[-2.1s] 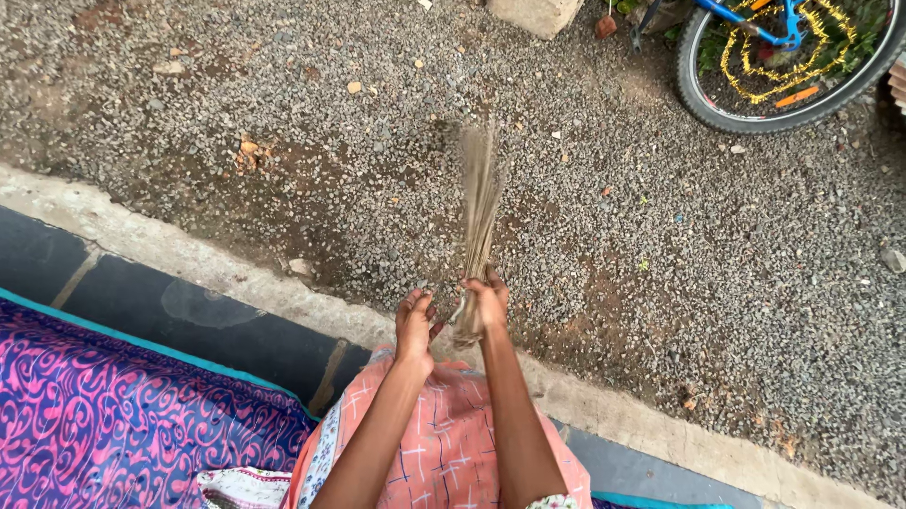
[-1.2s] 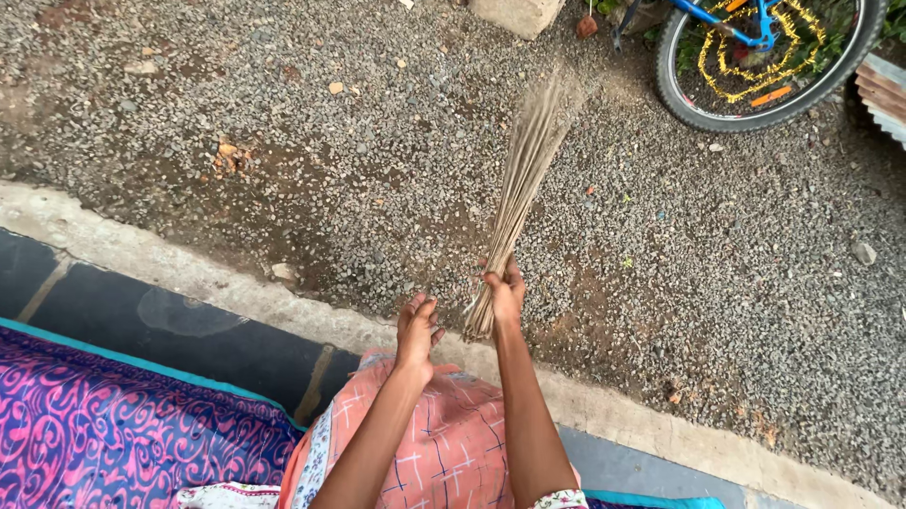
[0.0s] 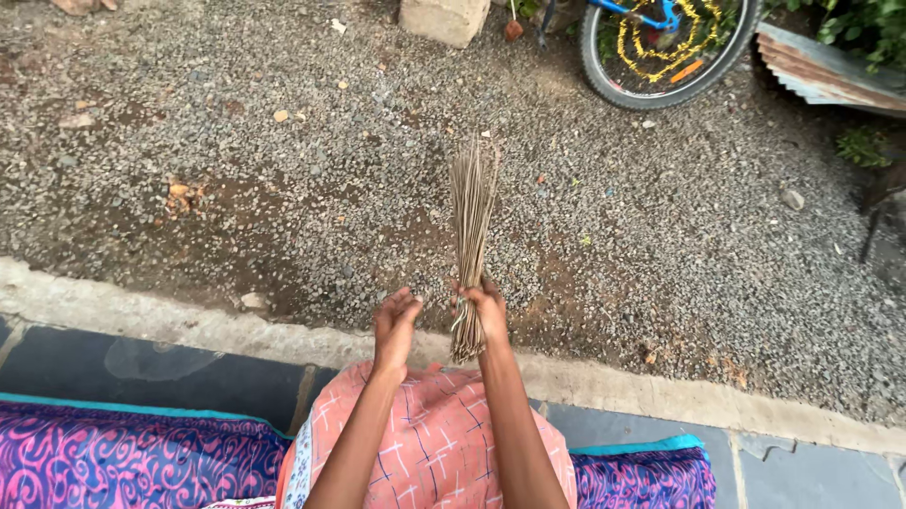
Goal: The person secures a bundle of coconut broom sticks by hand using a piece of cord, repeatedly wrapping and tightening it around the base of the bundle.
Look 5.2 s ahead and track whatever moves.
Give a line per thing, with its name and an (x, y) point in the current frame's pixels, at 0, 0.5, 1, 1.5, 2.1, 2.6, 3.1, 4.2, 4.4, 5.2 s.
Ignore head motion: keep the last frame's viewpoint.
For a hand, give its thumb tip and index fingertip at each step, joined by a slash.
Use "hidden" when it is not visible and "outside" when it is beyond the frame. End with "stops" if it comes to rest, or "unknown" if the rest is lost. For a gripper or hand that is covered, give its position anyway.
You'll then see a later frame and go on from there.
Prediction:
tied bundle of coconut broom sticks: (471, 250) (462, 271) (469, 256) (475, 251) (467, 271) (450, 250) (522, 263) (517, 263) (511, 279) (511, 265)
left hand: (419, 304)/(410, 291) (465, 345)/(439, 288) (463, 335)/(436, 284) (457, 323)/(433, 279) (456, 311)/(440, 288) (457, 318)/(449, 306) (446, 311)/(447, 308) (427, 307)/(429, 301) stops
right hand: (467, 293)/(473, 268) (454, 298)/(445, 299) (452, 302)/(442, 304) (454, 301)/(457, 301) (451, 302)/(444, 301) (448, 299)/(455, 290) (478, 297)/(496, 282) (483, 299)/(498, 284) (484, 298)/(498, 292) (493, 292)/(495, 279)

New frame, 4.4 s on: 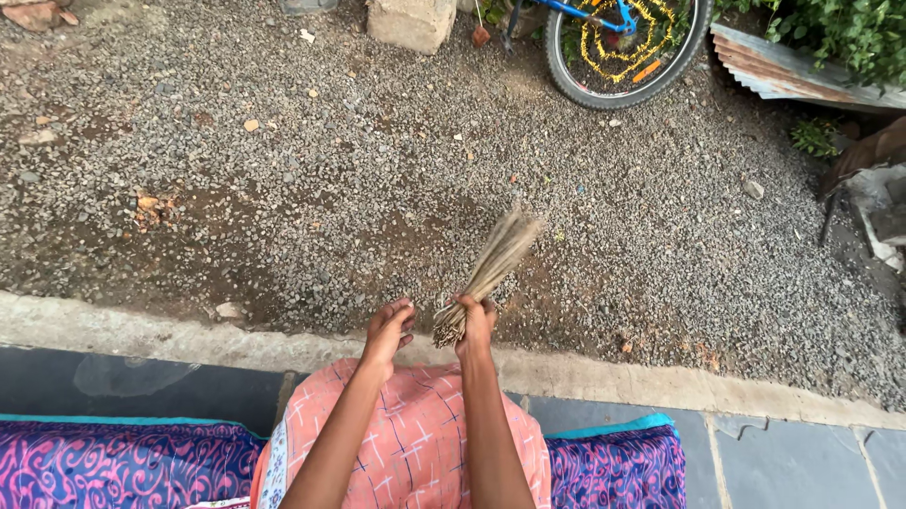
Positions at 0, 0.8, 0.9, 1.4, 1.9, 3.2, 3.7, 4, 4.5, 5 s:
tied bundle of coconut broom sticks: (487, 277) (486, 263) (496, 261) (462, 262) (515, 265) (484, 242) (512, 256) (489, 249) (542, 267) (440, 267)
right hand: (461, 297)/(476, 291) (470, 290)/(472, 278) (465, 292)/(486, 285) (470, 290)/(453, 279) (482, 292)/(504, 288) (462, 289)/(482, 274) (471, 290)/(500, 280) (472, 286)/(481, 268) (487, 293)/(516, 291) (438, 306)/(450, 284)

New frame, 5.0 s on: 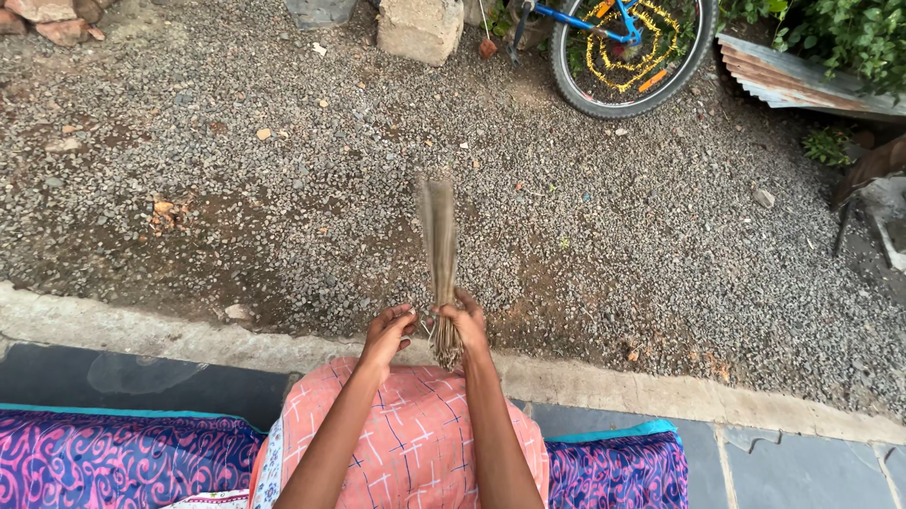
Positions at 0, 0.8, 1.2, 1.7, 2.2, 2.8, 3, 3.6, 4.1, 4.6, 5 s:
tied bundle of coconut broom sticks: (443, 273) (517, 270) (452, 262) (476, 276) (480, 260) (519, 262) (484, 278) (434, 267) (484, 255) (465, 274) (490, 272)
right hand: (440, 311)/(453, 289) (479, 303)/(505, 293) (448, 305)/(460, 284) (473, 296)/(476, 284) (468, 297)/(484, 280) (493, 295)/(512, 284) (472, 304)/(478, 291) (439, 317)/(448, 290) (473, 298)/(487, 277) (459, 321)/(469, 316) (479, 332)/(493, 321)

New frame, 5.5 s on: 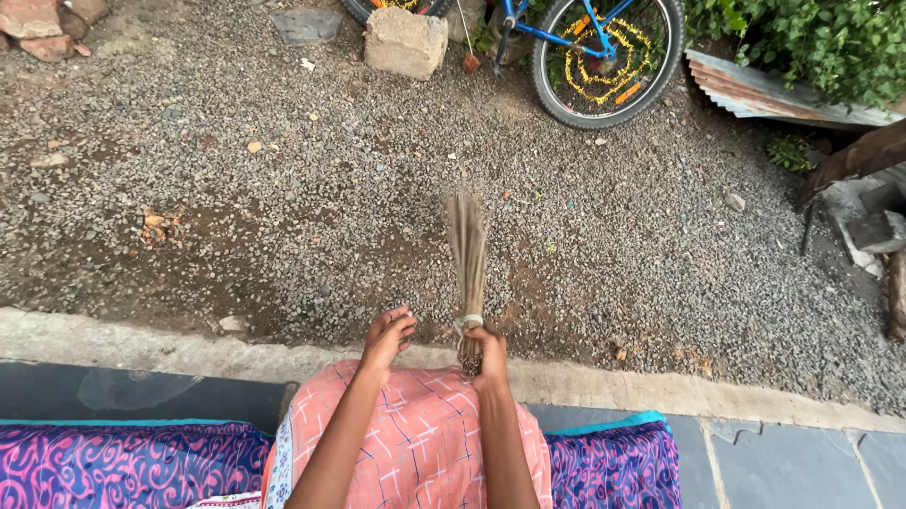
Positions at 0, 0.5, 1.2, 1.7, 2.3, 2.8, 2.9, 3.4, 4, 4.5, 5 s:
tied bundle of coconut broom sticks: (471, 283) (464, 283) (461, 282) (463, 276) (477, 283) (453, 287) (455, 286) stops
left hand: (408, 318)/(406, 310) (407, 317)/(405, 309) (407, 322)/(406, 313) (410, 321)/(406, 312) (409, 320)/(406, 313) (413, 320)/(408, 311) (421, 322)/(414, 311) (443, 348)/(441, 329) (442, 352)/(438, 339) (442, 357)/(440, 336) (445, 361)/(442, 331)
right hand: (470, 333)/(467, 321) (464, 338)/(475, 323) (466, 322)/(459, 314) (464, 329)/(462, 319) (474, 320)/(467, 311) (447, 326)/(457, 313) (457, 321)/(449, 319) (464, 315)/(453, 319) stops

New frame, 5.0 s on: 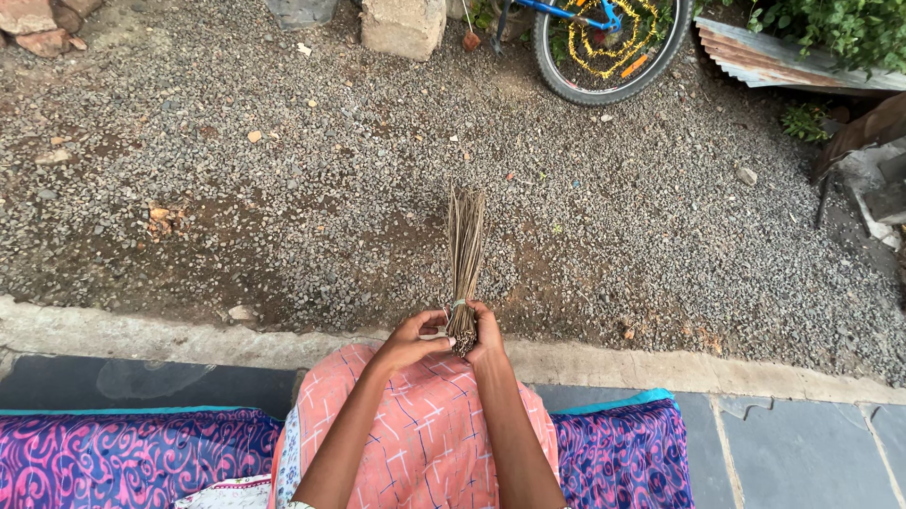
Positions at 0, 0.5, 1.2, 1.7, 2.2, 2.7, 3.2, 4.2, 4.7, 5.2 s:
tied bundle of coconut broom sticks: (463, 274) (462, 274) (465, 276) (469, 278) (486, 277) (479, 280) (507, 284) (535, 276) (499, 271) (484, 280)
left hand: (450, 344)/(447, 315) (451, 345)/(446, 313) (453, 342)/(450, 314) (450, 336)/(450, 313) (450, 330)/(447, 308) (449, 332)/(448, 308) (442, 326)/(438, 305) stops
right hand: (469, 301)/(458, 304) (467, 301)/(455, 304) (460, 299)/(451, 308) (461, 305)/(458, 306) (478, 308)/(469, 303) (469, 306)/(459, 306) (484, 312)/(484, 303) (485, 309)/(512, 299) (473, 309)/(484, 296) (480, 300)/(474, 299)

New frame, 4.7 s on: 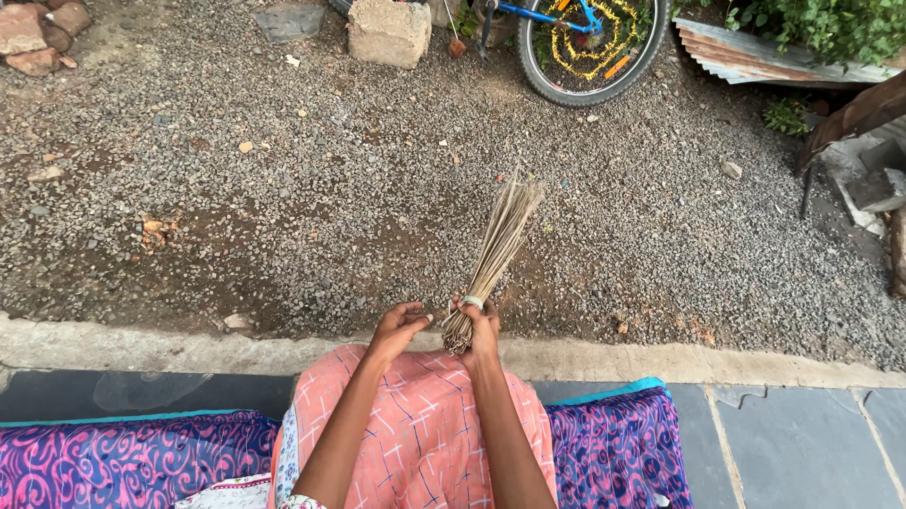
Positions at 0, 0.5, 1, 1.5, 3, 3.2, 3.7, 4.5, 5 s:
tied bundle of coconut broom sticks: (488, 269) (474, 279) (477, 281) (479, 282) (530, 310) (569, 342) (550, 337) (586, 367) (553, 346)
left hand: (428, 319)/(422, 306) (430, 324)/(423, 306) (432, 322)/(424, 306) (431, 323)/(423, 306) (546, 352)/(513, 331) (557, 377)/(539, 372) (558, 387)/(549, 378) (555, 391)/(541, 378) (539, 374)/(522, 367)
right hand: (463, 307)/(474, 294) (470, 299)/(465, 297) (474, 300)/(469, 302) (477, 298)/(469, 300) (549, 347)/(535, 345) (570, 378)/(559, 375) (569, 400)/(557, 392) (577, 407)/(567, 408) (587, 426)/(572, 417)

